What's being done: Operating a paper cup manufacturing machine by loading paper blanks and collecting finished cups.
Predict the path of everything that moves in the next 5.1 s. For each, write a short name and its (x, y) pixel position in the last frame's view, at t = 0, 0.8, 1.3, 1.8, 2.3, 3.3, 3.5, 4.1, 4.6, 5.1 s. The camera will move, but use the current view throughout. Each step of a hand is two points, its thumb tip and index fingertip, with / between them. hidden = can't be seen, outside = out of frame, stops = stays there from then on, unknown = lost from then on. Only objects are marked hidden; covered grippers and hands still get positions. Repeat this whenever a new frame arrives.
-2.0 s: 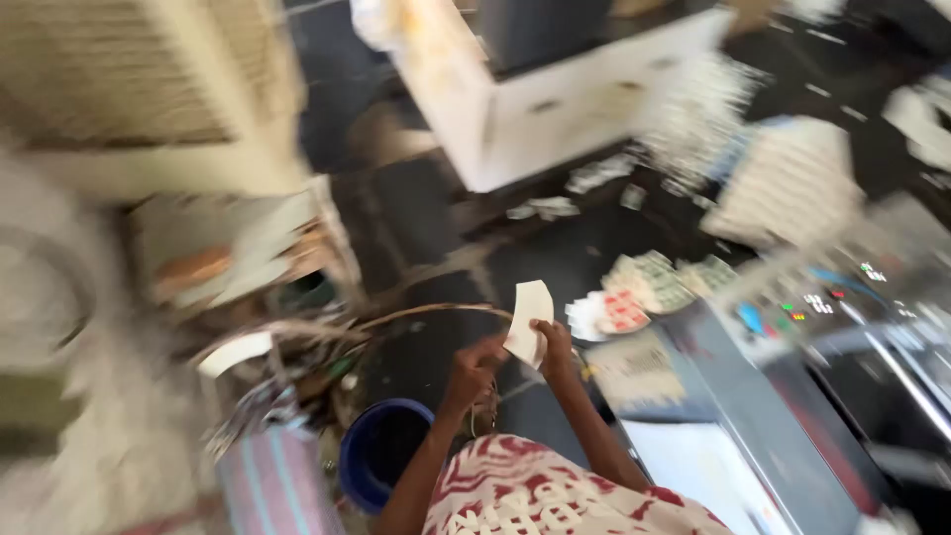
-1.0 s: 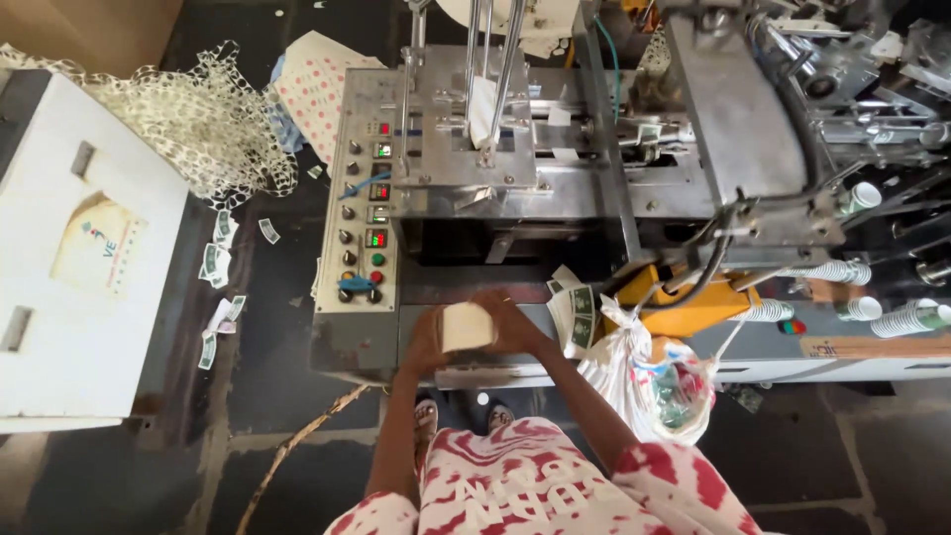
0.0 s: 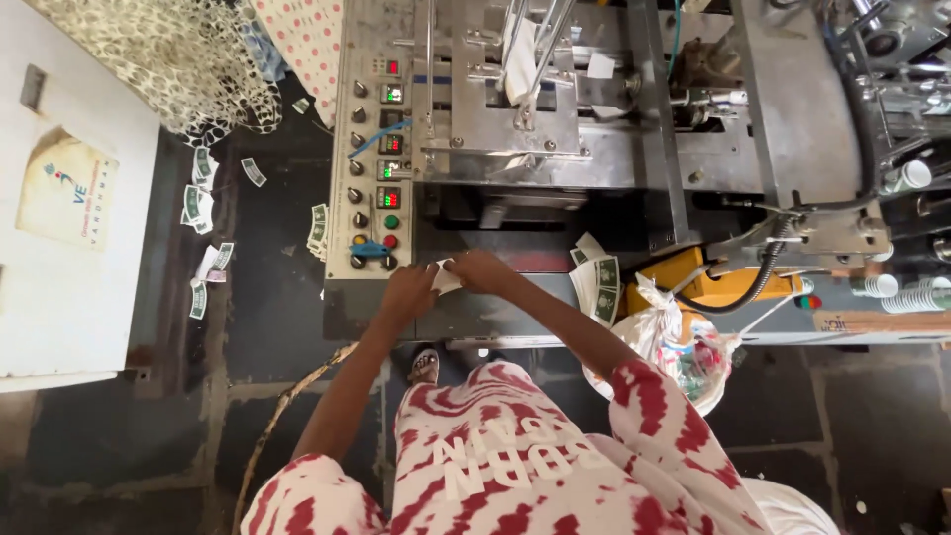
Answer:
stack of white paper cup blanks: (444, 278) (446, 284) (446, 284) (446, 284) (437, 271) (445, 289) (445, 289) (456, 295) (448, 301) (448, 301)
small stack of white paper cup blanks: hidden (477, 335) (518, 316) (502, 304) (525, 300) (530, 305) (536, 310) stops
left hand: (438, 293)/(433, 269) (465, 349)/(463, 327) (493, 329)/(490, 308) (488, 308)/(482, 296) (429, 290)/(423, 275) (506, 322)/(512, 306) (519, 305)/(518, 292) (447, 312)/(445, 293) (452, 365)/(453, 337) (467, 367)/(470, 349)
right hand: (459, 278)/(451, 270) (490, 349)/(492, 324) (514, 315)/(529, 295) (511, 300)/(512, 267) (457, 278)/(444, 263) (544, 304)/(555, 300) (546, 307)/(551, 289) (475, 304)/(461, 288) (476, 371)/(478, 335) (505, 367)/(499, 344)

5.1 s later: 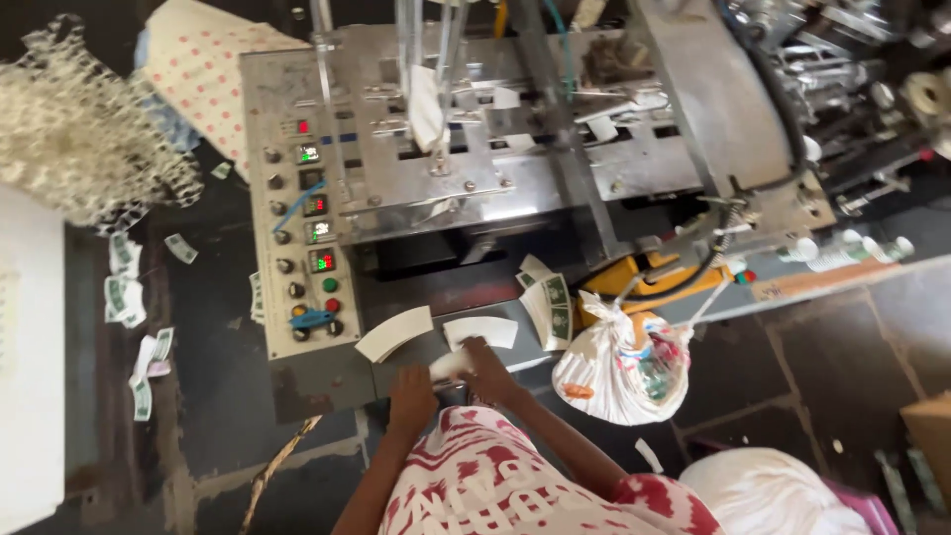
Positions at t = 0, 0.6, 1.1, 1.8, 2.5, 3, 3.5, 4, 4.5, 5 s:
left hand: (427, 393)/(427, 374) (451, 333)/(444, 303) (380, 359)/(370, 349) (419, 395)/(414, 373) (467, 326)/(453, 304) (458, 340)/(459, 312) (429, 340)/(426, 320) (381, 342)/(377, 324) (418, 396)/(412, 371) (442, 366)/(443, 347)
right hand: (465, 384)/(454, 362) (480, 324)/(482, 301) (396, 343)/(381, 337) (442, 396)/(440, 371) (484, 319)/(487, 304) (487, 347)/(482, 317) (470, 324)/(464, 308) (407, 326)/(395, 320) (442, 383)/(440, 359) (469, 358)/(485, 333)

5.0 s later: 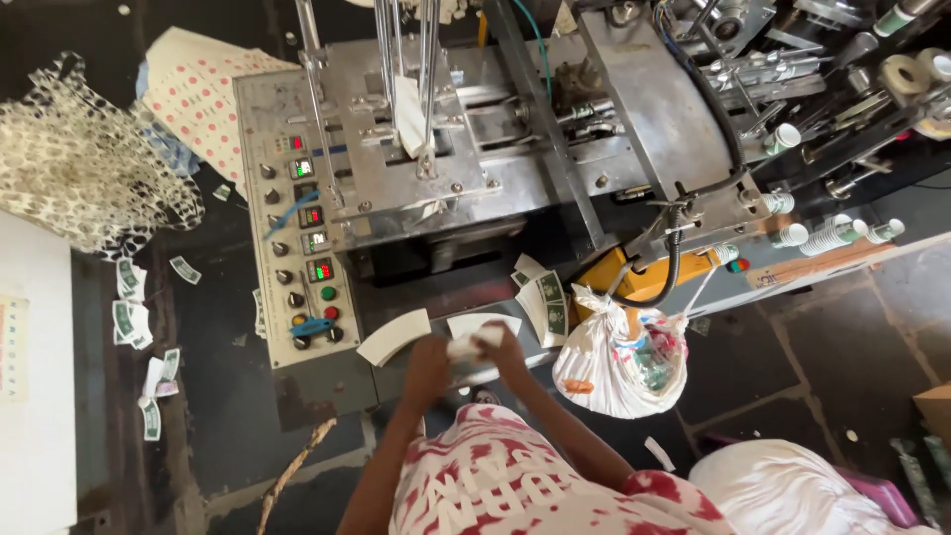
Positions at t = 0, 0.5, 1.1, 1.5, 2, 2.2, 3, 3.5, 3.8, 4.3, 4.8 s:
small stack of white paper cup blanks: (484, 324) (484, 338) (482, 340) (502, 322) outside outside (434, 28) stops
small stack of white paper cup blanks: hidden hidden hidden hidden hidden hidden hidden (410, 351) (437, 359) (441, 357) (474, 309)
left hand: (448, 359)/(447, 340) (471, 333)/(456, 312) (465, 359)/(456, 326) (476, 356)/(466, 328) outside outside/(417, 22) (381, 355)/(375, 338) (406, 366)/(392, 335) (435, 381)/(426, 351) (429, 368)/(429, 352) (457, 319)/(452, 304)
right hand: (473, 348)/(487, 323) (496, 343)/(503, 325) (502, 356)/(506, 326) (516, 319)/(524, 281) outside outside (410, 349)/(397, 336) (432, 360)/(415, 332) (453, 369)/(447, 344) (453, 364)/(452, 346) (489, 304)/(499, 296)

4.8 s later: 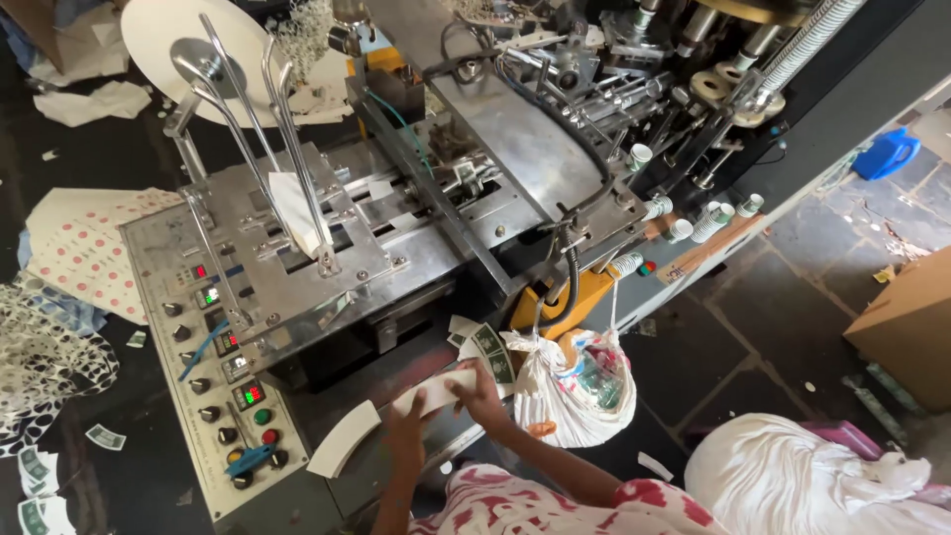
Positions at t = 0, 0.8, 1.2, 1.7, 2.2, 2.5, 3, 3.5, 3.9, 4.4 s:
stack of white paper cup blanks: (343, 437) (357, 407) (351, 403) (351, 403) (351, 403) (351, 403) (348, 407) (363, 419) stops
small stack of white paper cup blanks: (435, 392) (446, 368) (446, 368) (446, 368) (446, 365) (427, 376) (448, 379) (448, 379) (448, 379) (454, 359)
left hand: (422, 407)/(414, 394) (364, 430)/(352, 406) (389, 442)/(374, 413) (411, 450)/(407, 434) (447, 372)/(430, 355) (416, 383)/(396, 365) (362, 435)/(350, 424) (413, 481)/(398, 452) (414, 446)/(411, 435) (444, 369)/(435, 360)
right hand: (447, 382)/(456, 372) (378, 406)/(368, 400) (417, 423)/(397, 401) (436, 435)/(423, 419) (459, 364)/(455, 352) (442, 364)/(441, 349) (377, 407)/(361, 403) (433, 461)/(422, 435) (436, 431)/(432, 412) (469, 362)/(465, 335)

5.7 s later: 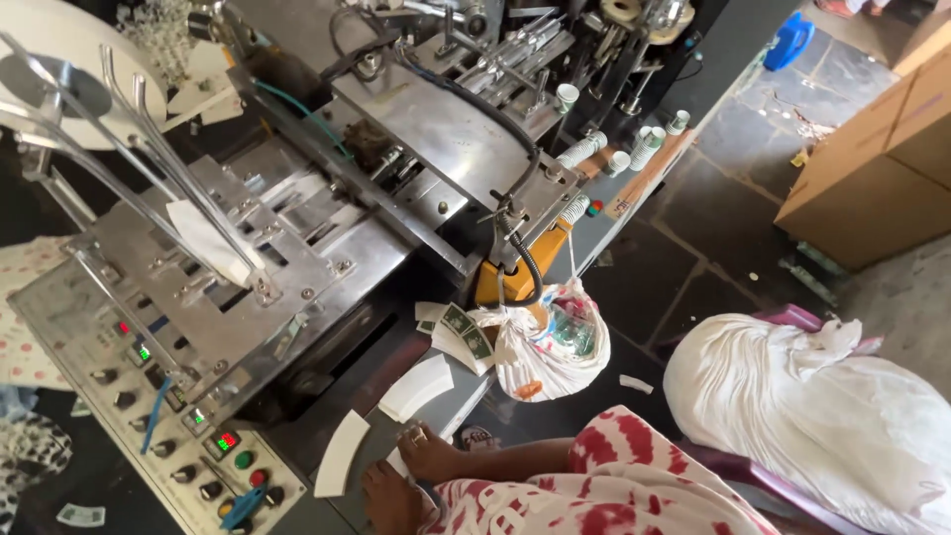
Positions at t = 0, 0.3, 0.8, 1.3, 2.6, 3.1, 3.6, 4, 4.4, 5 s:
stack of white paper cup blanks: (340, 452) (340, 452) (340, 452) (340, 452) (340, 452) (340, 452) (340, 452) (340, 452) (343, 411) (346, 439)
small stack of white paper cup blanks: (416, 386) (416, 386) (416, 386) (406, 368) (423, 352) (423, 352) (423, 352) (418, 358) stops
left hand: (402, 481)/(385, 468) (395, 478)/(385, 479) (394, 467)/(386, 459) (402, 384)/(388, 379) (400, 443)/(381, 423) (403, 446)/(384, 430) (404, 409)/(396, 398) (413, 363)/(405, 362) (370, 444)/(332, 429) (363, 463)/(351, 436)
right hand: (413, 466)/(399, 438) (415, 476)/(405, 448) (409, 449)/(394, 432) (420, 368)/(417, 354) (411, 426)/(395, 406) (419, 430)/(404, 411) (408, 380)/(411, 358) (433, 351)/(429, 333) (387, 427)/(341, 413) (382, 435)/(361, 422)

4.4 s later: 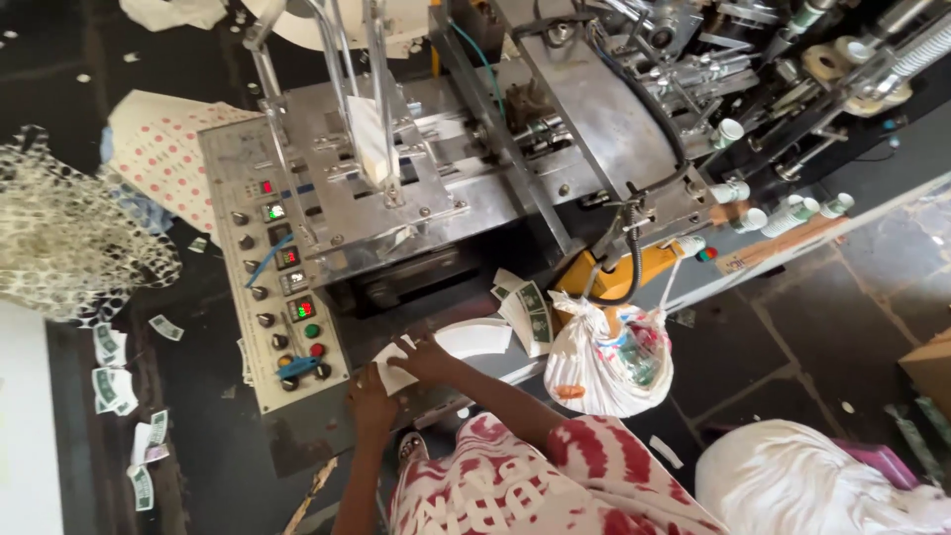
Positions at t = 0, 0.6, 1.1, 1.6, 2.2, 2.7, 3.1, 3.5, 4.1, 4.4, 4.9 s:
stack of white paper cup blanks: (395, 366) (393, 391) (407, 407) (413, 405) (428, 404) (460, 360) (464, 335) (462, 344) (471, 377) (459, 375) (455, 383)
left hand: (398, 396)/(371, 368) (386, 411)/(384, 381) (402, 423)/(398, 393) (412, 422)/(403, 395) (424, 419)/(416, 396) (459, 379)/(445, 357) (462, 334)/(446, 321) (452, 365)/(445, 329) (451, 382)/(460, 352) (439, 397)/(442, 353) (433, 393)/(421, 357)
right hand: (419, 387)/(383, 357) (412, 393)/(398, 373) (431, 411)/(412, 394) (438, 418)/(427, 383) (446, 406)/(440, 384) (470, 351)/(475, 338) (479, 332)/(485, 316) (488, 355)/(471, 319) (471, 394)/(486, 366) (471, 387)/(478, 355) (473, 393)/(483, 353)

